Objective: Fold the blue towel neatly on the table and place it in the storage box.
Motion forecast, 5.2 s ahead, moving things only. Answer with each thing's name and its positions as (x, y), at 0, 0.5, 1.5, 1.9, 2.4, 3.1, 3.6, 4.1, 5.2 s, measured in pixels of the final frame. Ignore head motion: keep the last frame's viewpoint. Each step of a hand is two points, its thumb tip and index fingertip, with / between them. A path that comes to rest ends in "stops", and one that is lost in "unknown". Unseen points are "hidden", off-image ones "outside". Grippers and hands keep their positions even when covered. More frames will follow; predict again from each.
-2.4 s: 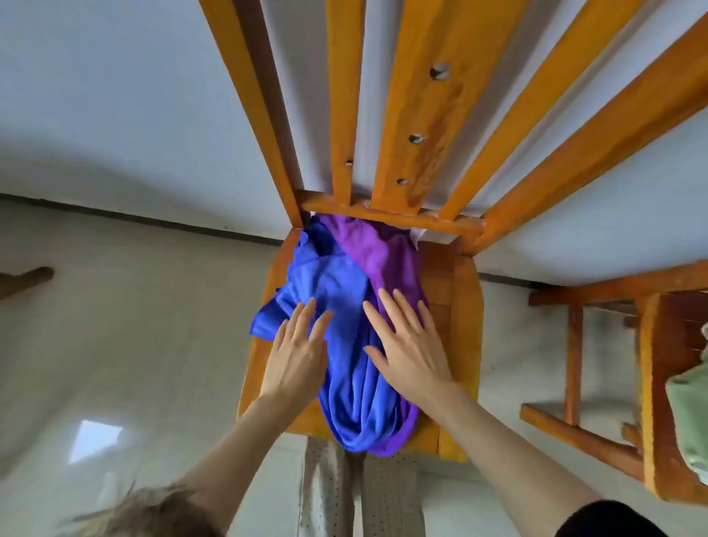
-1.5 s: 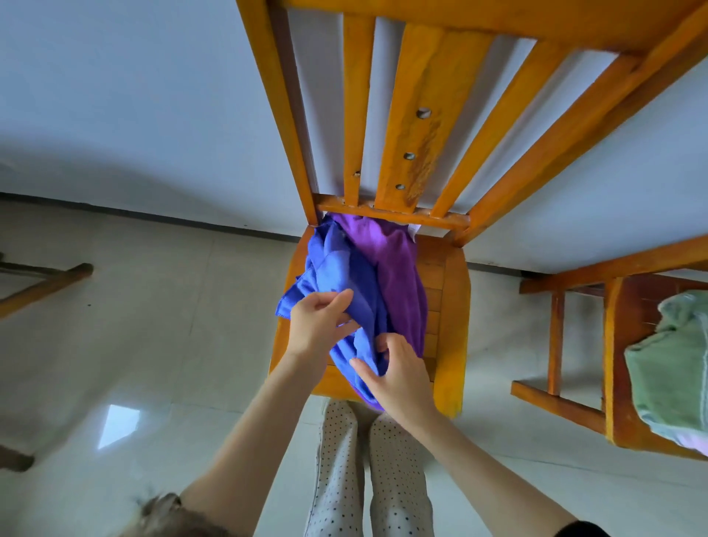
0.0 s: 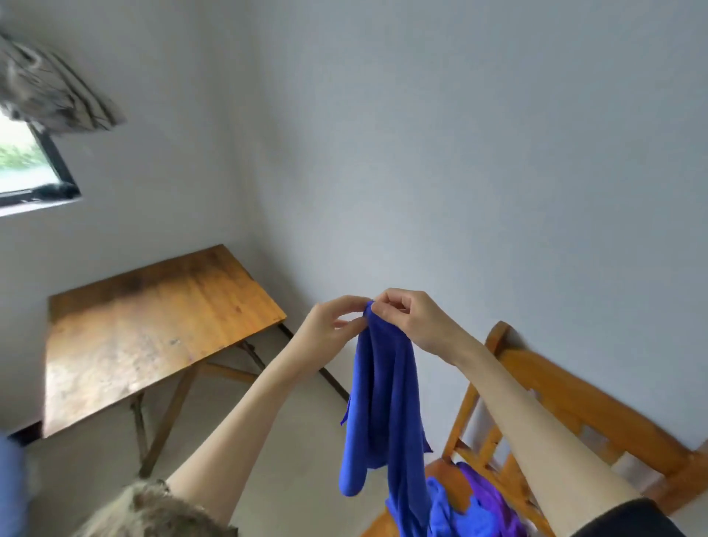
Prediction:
blue towel: (385, 404) (146, 347) (147, 279) (150, 290) (156, 296) (174, 311) (148, 309) (142, 316) (149, 310)
left hand: (372, 314)/(382, 305) (132, 267)/(133, 274) (69, 264)/(75, 269) (88, 272)/(92, 278) (99, 283)/(102, 288) (114, 343)/(106, 337) (54, 316)/(56, 316) (95, 341)/(83, 329) (133, 310)/(133, 307)
right hand: (373, 305)/(370, 321) (148, 265)/(154, 280) (191, 253)/(191, 257) (180, 246)/(191, 249) (182, 257)/(186, 261) (145, 327)/(144, 317) (137, 325)/(142, 320) (119, 328)/(131, 319) (159, 300)/(164, 293)

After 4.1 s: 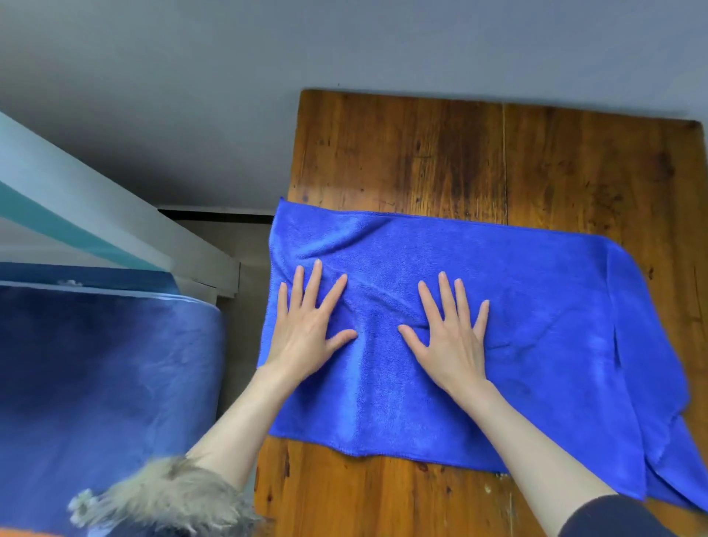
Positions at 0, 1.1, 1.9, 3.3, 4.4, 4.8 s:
blue towel: (465, 343) (486, 338) (504, 335) (516, 339) (537, 335) (522, 332)
left hand: (355, 330)/(340, 272) (458, 326)/(446, 277) (571, 374)/(590, 306) (576, 374)/(589, 306) (661, 350)/(642, 300) (627, 347)/(629, 304)
right hand: (404, 325)/(423, 286) (512, 309)/(525, 278) (701, 333)/(698, 307) outside outside outside

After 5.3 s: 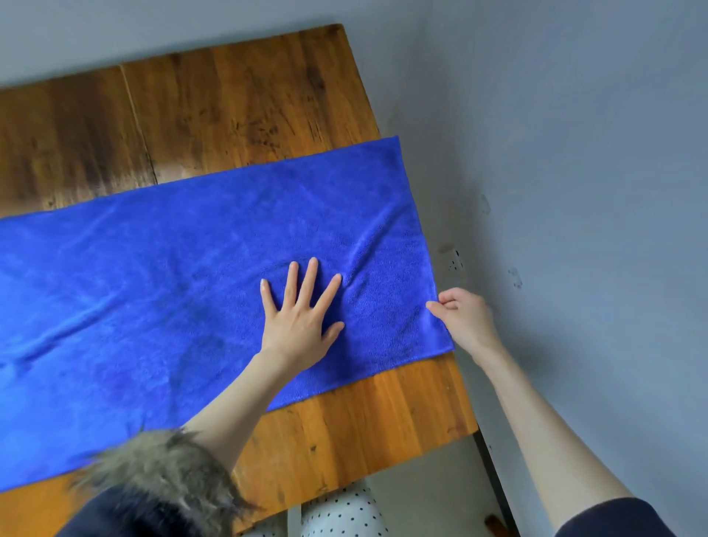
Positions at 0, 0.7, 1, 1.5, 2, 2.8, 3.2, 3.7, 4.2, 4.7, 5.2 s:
blue towel: (183, 304) (166, 311) (174, 310) (127, 318) outside (24, 357) (69, 346) (181, 383) (186, 396) (164, 394) (163, 388)
left hand: (337, 327)/(334, 283) (325, 321)/(325, 332) (317, 311)/(315, 330) (268, 313)/(275, 319) outside outside outside (31, 356)/(54, 331) (30, 343)/(39, 336) outside outside
right hand: (430, 300)/(433, 300) (377, 231)/(380, 252) (394, 152)/(412, 157) (339, 145)/(339, 147) outside (25, 285)/(50, 253) (128, 289)/(143, 257) (274, 371)/(299, 368) (215, 243)/(216, 216) (235, 245)/(239, 244) (224, 200)/(217, 207)

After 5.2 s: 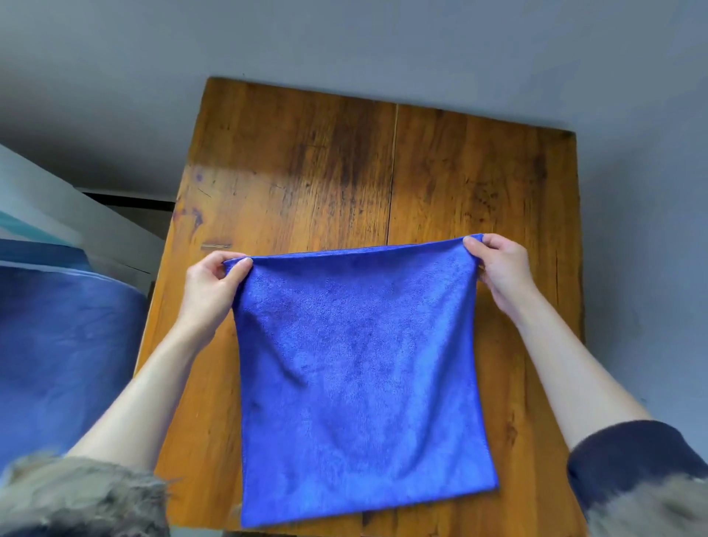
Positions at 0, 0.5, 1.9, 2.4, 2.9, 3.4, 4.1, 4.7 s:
blue towel: (363, 376) (362, 371) (322, 289) hidden hidden (315, 211) (381, 77) (343, 374)
left hand: (249, 257)/(252, 260) (256, 267)/(251, 265) (2, 71)/(2, 92) unknown
right hand: (463, 241)/(460, 245) (438, 249)/(438, 248) outside unknown

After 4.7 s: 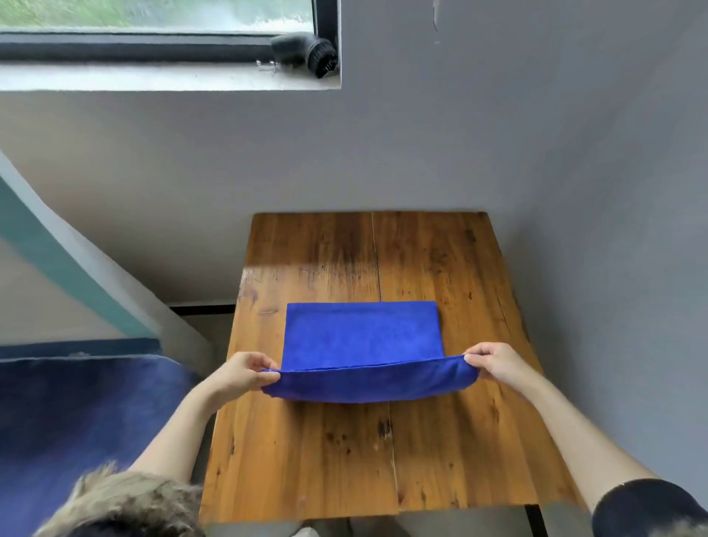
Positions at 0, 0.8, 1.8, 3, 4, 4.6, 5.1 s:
blue towel: (365, 352) (367, 364) (366, 362) (365, 361) (365, 358) (340, 345) (359, 332)
left hand: (279, 374)/(279, 377) (291, 328)/(294, 330) (294, 322)/(294, 322) (334, 355)/(334, 331) (290, 357)/(284, 360) (278, 329)/(277, 319) (323, 309)/(324, 297)
right hand: (466, 360)/(463, 361) (440, 321)/(437, 320) (438, 315)/(437, 315) (397, 345)/(408, 322) (330, 364)/(337, 339) (332, 378)/(348, 340) (357, 350)/(359, 333)

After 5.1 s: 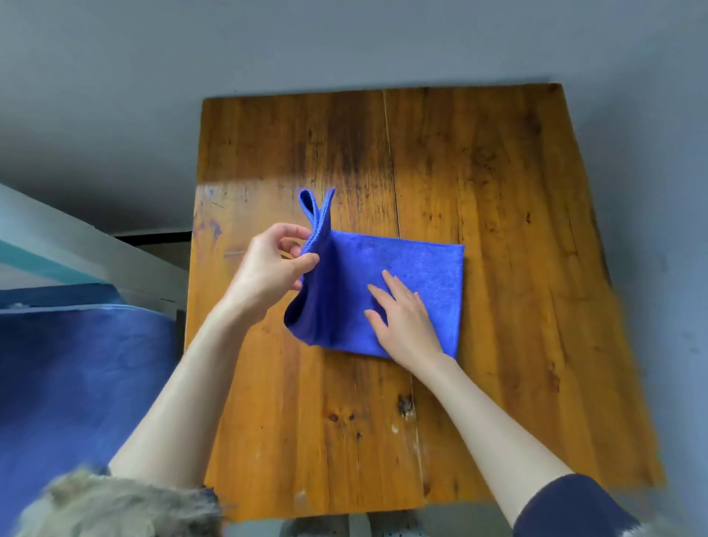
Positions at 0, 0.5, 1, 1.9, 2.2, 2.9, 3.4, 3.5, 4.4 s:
blue towel: (371, 288) (406, 298) (412, 296) (408, 293) (406, 293) (407, 293) (405, 298) (406, 302) (380, 369)
left hand: (312, 254)/(313, 234) (435, 294)/(432, 278) (424, 290)/(437, 277) (404, 289)/(396, 255) (404, 289)/(396, 255) (367, 297)/(341, 267) (374, 309)/(354, 286) (372, 313)/(352, 288) (344, 416)/(319, 372)
right hand: (366, 307)/(369, 280) (465, 338)/(451, 331) (460, 322)/(451, 327) (458, 273)/(460, 260) (425, 270)/(426, 240) (466, 274)/(471, 257) (442, 290)/(450, 289) (444, 293)/(451, 293) (415, 343)/(402, 324)

